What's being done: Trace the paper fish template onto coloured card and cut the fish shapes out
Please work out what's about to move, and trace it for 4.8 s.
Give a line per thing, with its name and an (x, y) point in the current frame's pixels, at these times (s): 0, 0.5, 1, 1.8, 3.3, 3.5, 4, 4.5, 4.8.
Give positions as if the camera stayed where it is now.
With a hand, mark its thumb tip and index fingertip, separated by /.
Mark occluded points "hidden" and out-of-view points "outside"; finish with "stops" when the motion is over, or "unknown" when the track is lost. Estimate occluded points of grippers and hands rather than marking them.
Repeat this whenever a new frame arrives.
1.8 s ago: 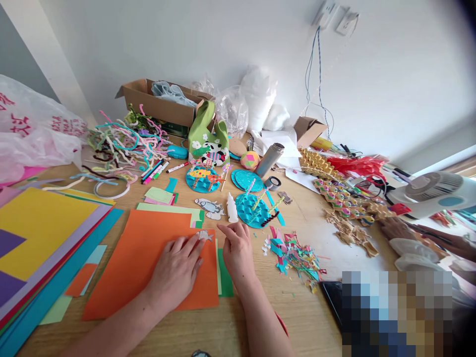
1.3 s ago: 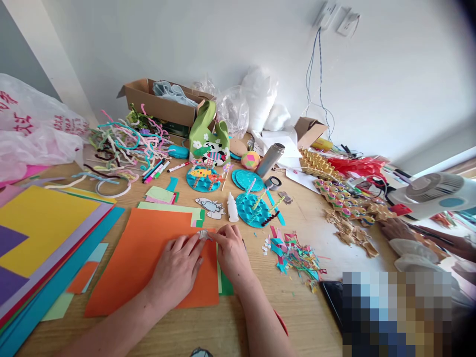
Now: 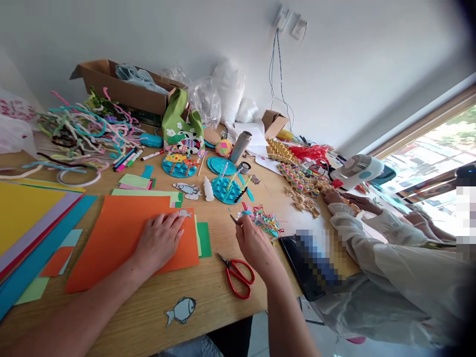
white pen with black tip: (236, 221) (255, 251) (207, 205) (208, 211) (200, 218) (209, 211) (197, 203) (190, 195) (192, 193)
right hand: (238, 230)/(236, 230) (251, 255)/(250, 257) (212, 187)/(209, 183) (201, 201)/(198, 207) (191, 205)/(188, 211) (198, 203)/(193, 201) (190, 200)/(193, 204) (184, 191)/(187, 200) (182, 195)/(185, 203)

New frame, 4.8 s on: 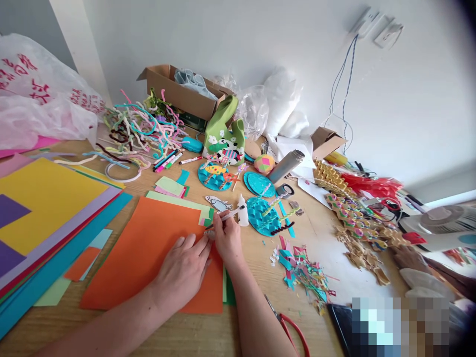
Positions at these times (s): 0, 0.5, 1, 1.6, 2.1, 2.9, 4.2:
right hand: (216, 215)/(218, 225) (214, 216)/(214, 225) (214, 216)/(216, 226) (219, 215)/(219, 223) (219, 215)/(220, 225) (224, 215)/(223, 224) (227, 218)/(225, 226)

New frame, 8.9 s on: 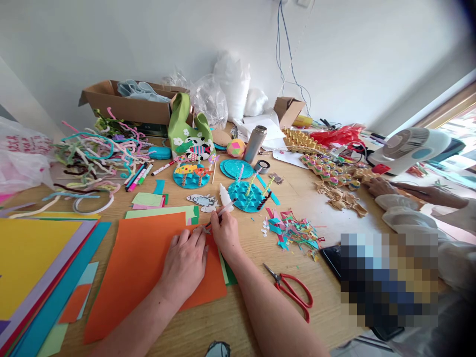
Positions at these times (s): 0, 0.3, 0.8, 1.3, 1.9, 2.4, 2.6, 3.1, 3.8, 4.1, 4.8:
white pen with black tip: (220, 212) (220, 212) (220, 213) (221, 213) (223, 213) (224, 212) (224, 212) (227, 217) (228, 221) stops
right hand: (214, 212)/(215, 221) (215, 212)/(217, 222) (215, 213)/(216, 222) (215, 213)/(216, 221) (218, 212)/(219, 221) (219, 212)/(219, 220) (218, 212)/(218, 219) (218, 219)/(219, 224) (220, 220)/(222, 227) stops

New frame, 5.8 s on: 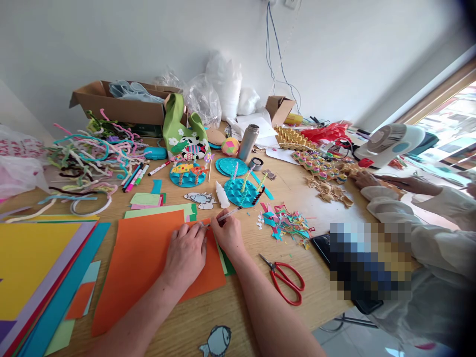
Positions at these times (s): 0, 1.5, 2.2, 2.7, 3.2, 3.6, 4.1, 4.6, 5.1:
white pen with black tip: (225, 216) (222, 225) (220, 224) stops
left hand: (204, 238)/(206, 228) (187, 238)/(199, 219) (181, 240)/(194, 219) (181, 238)/(193, 222) (181, 239)/(194, 224) (183, 239)/(195, 227) (185, 238)/(199, 230) stops
right hand: (215, 219)/(217, 224) (217, 221)/(212, 225) (209, 226)/(206, 226) (203, 230)/(205, 231) (203, 231)/(205, 232) (205, 231)/(206, 233) stops

